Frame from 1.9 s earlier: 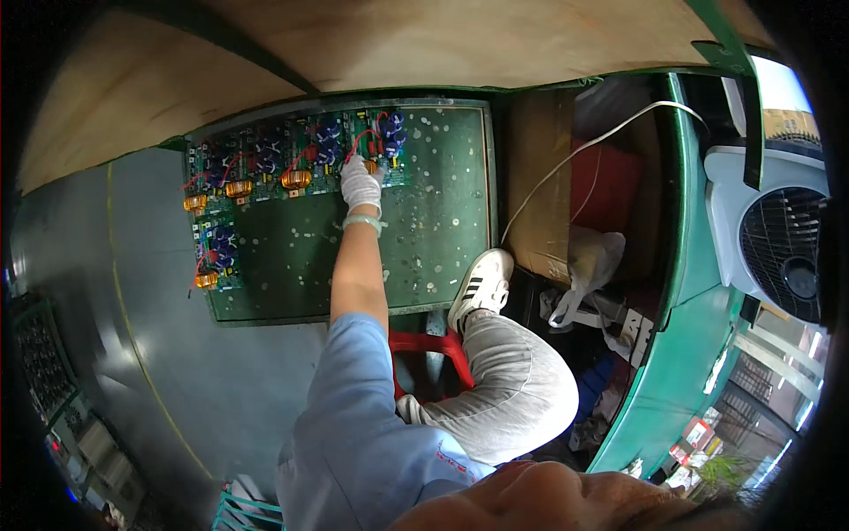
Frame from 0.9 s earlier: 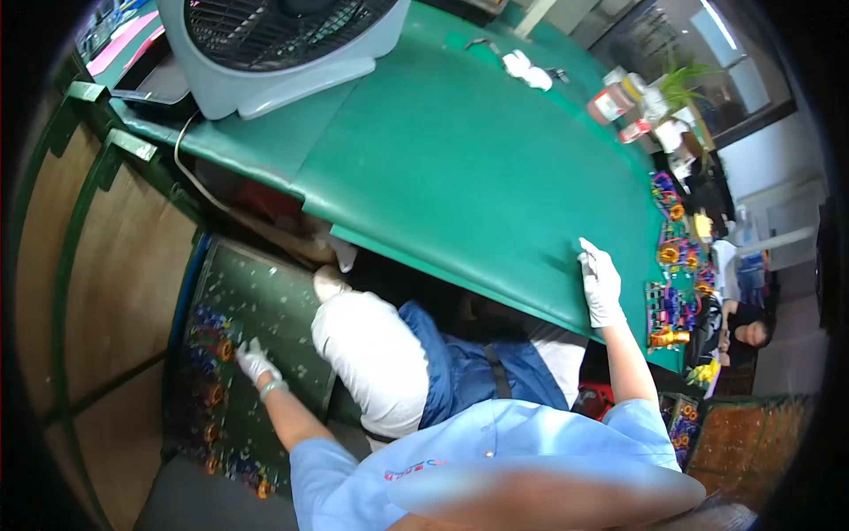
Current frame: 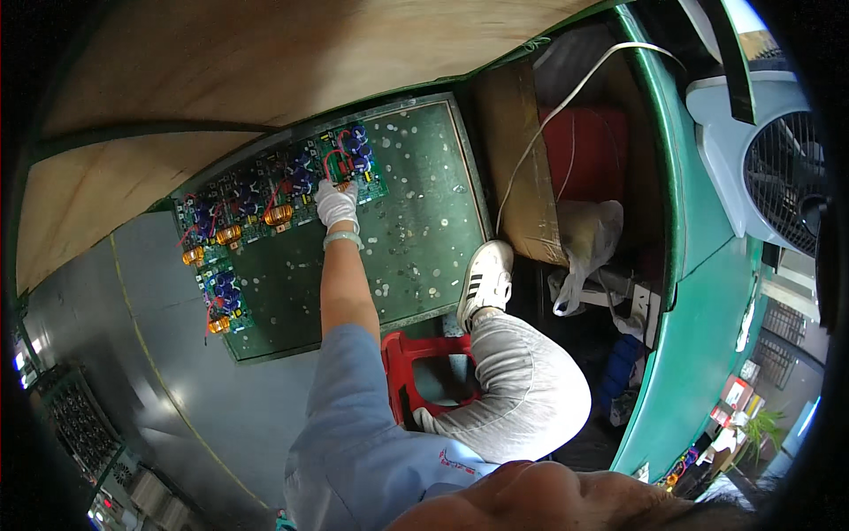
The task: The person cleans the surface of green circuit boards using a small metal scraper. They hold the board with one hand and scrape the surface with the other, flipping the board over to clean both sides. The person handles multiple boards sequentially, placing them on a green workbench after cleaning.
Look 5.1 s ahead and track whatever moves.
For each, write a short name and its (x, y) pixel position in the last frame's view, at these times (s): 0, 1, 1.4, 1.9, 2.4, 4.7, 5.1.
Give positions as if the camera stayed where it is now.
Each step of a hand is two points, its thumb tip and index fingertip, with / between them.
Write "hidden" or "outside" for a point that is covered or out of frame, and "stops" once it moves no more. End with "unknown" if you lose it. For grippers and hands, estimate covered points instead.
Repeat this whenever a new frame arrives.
green circuit board with copper coil and blue capacitors: (617, 526) (617, 526) (612, 530) outside (657, 468) (672, 445) (672, 445)
left hand: (355, 185)/(329, 185) (559, 199)/(559, 177) (705, 411)/(712, 407) (686, 413)/(691, 407) (696, 389)/(698, 370) (669, 440)/(680, 443) (664, 435)/(673, 434)
right hand: (644, 470)/(642, 461) (601, 529)/(605, 527) (579, 525)/(592, 521) outside/(601, 527) (669, 451)/(670, 446) (660, 454)/(657, 445) (663, 452)/(660, 444)

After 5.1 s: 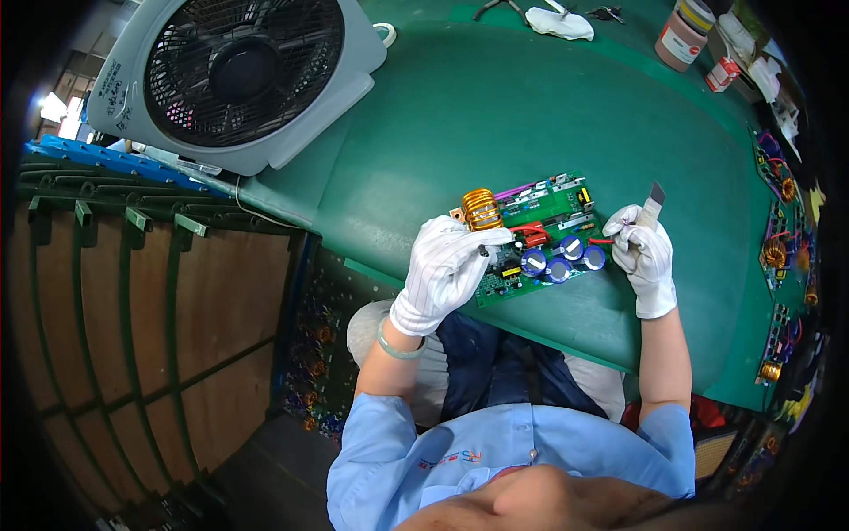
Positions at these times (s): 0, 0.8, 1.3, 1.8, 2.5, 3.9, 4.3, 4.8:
green circuit board with copper coil and blue capacitors: (528, 239) (529, 239) (522, 241) (521, 240) (528, 242) (553, 317) stops
small metal scraper blade: (650, 208) (659, 209) hidden hidden hidden (570, 225) (561, 231) (557, 225)
left hand: (484, 252)/(502, 235) (449, 210)/(461, 190) (458, 201)/(464, 185) (445, 200)/(452, 180) (391, 185)/(388, 164) (528, 296)/(524, 237) (533, 297)/(524, 239) (525, 288)/(525, 237)
right hand: (631, 228)/(614, 227) (625, 219)/(610, 206) (622, 243)/(620, 229) (586, 265)/(597, 222) (583, 270)/(573, 230) (563, 256)/(565, 240) (550, 258)/(561, 249) (549, 243)/(569, 238)

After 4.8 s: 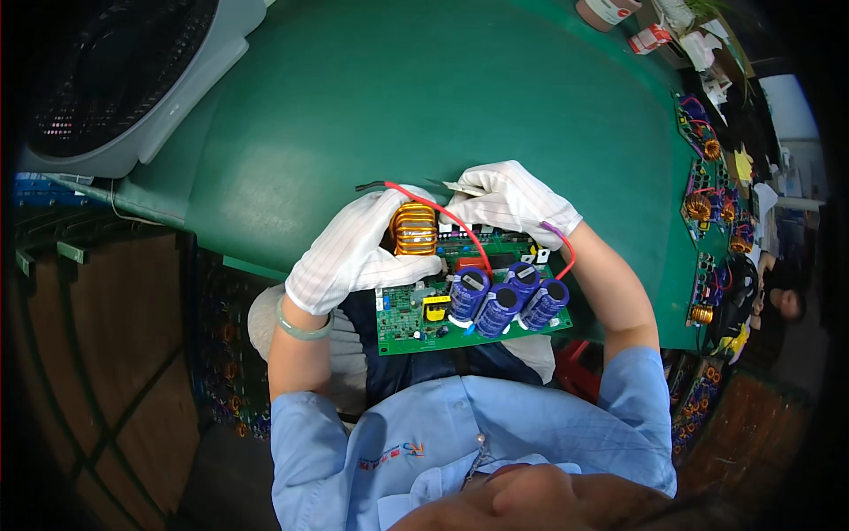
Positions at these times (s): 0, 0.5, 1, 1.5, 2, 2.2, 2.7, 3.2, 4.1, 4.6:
green circuit board with copper coil and blue capacitors: (471, 288) (465, 290) (467, 291) (465, 291) (467, 296) (463, 295) (447, 268) (450, 268) (459, 232) (457, 231)
small metal scraper blade: (458, 187) (488, 197) (537, 204) (513, 201) (514, 233) (506, 225) (523, 180) (531, 211) (582, 211) (585, 217)
left hand: (428, 264)/(422, 205) (429, 271)/(420, 209) (420, 264)/(415, 208) (422, 267)/(415, 209) (418, 277)/(401, 216) (412, 274)/(400, 210) (410, 239)/(399, 192) (415, 241)/(407, 195) (412, 224)/(425, 198) (396, 210)/(418, 179)
right hand: (451, 209)/(472, 200) (487, 221)/(513, 214) (522, 217)/(535, 220) (510, 217)/(531, 215) (504, 272)/(520, 251) (499, 269)/(519, 244) (519, 227)/(507, 229) (526, 256)/(508, 237) (547, 221)/(536, 206) (552, 236)/(540, 210)

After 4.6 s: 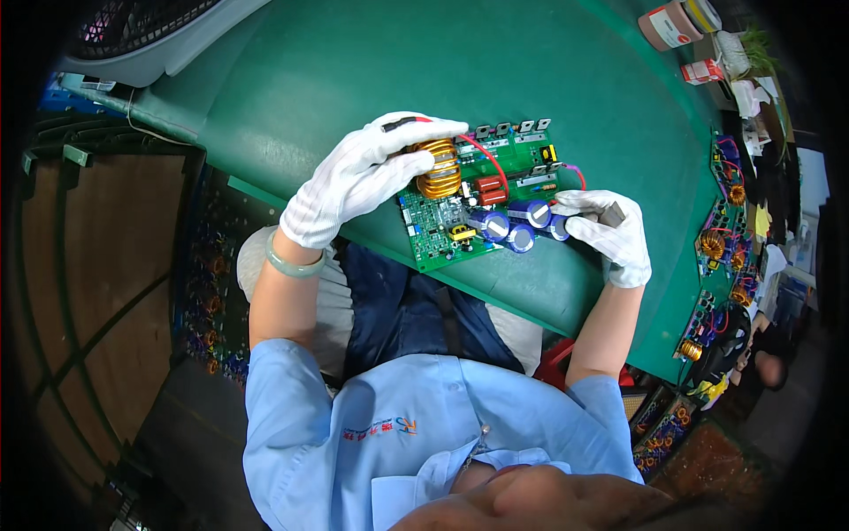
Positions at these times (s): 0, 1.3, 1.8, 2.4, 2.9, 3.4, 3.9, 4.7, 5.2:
green circuit board with copper coil and blue capacitors: (480, 196) (477, 200) (479, 199) (492, 201) (484, 148) (478, 145) (472, 140) (468, 143) (451, 139)
small metal scraper blade: (609, 216) (610, 210) (610, 207) (621, 195) (624, 198) (617, 199) (614, 194) (605, 190) (584, 175)
left hand: (424, 159)/(453, 135) (414, 181)/(436, 131) (433, 196)/(453, 137) (441, 205)/(460, 175) (434, 187)/(456, 139) (418, 178)/(436, 146) (416, 182)/(432, 144) (388, 147)/(407, 135) (390, 173)/(401, 143)
right hand: (572, 227)/(565, 198) (573, 224)/(571, 193) (572, 225)/(570, 192) (579, 207)/(575, 177) (585, 184)/(574, 171) (577, 190)/(568, 182) (575, 185)/(563, 174) (567, 183)/(561, 179) (546, 178)/(543, 180)

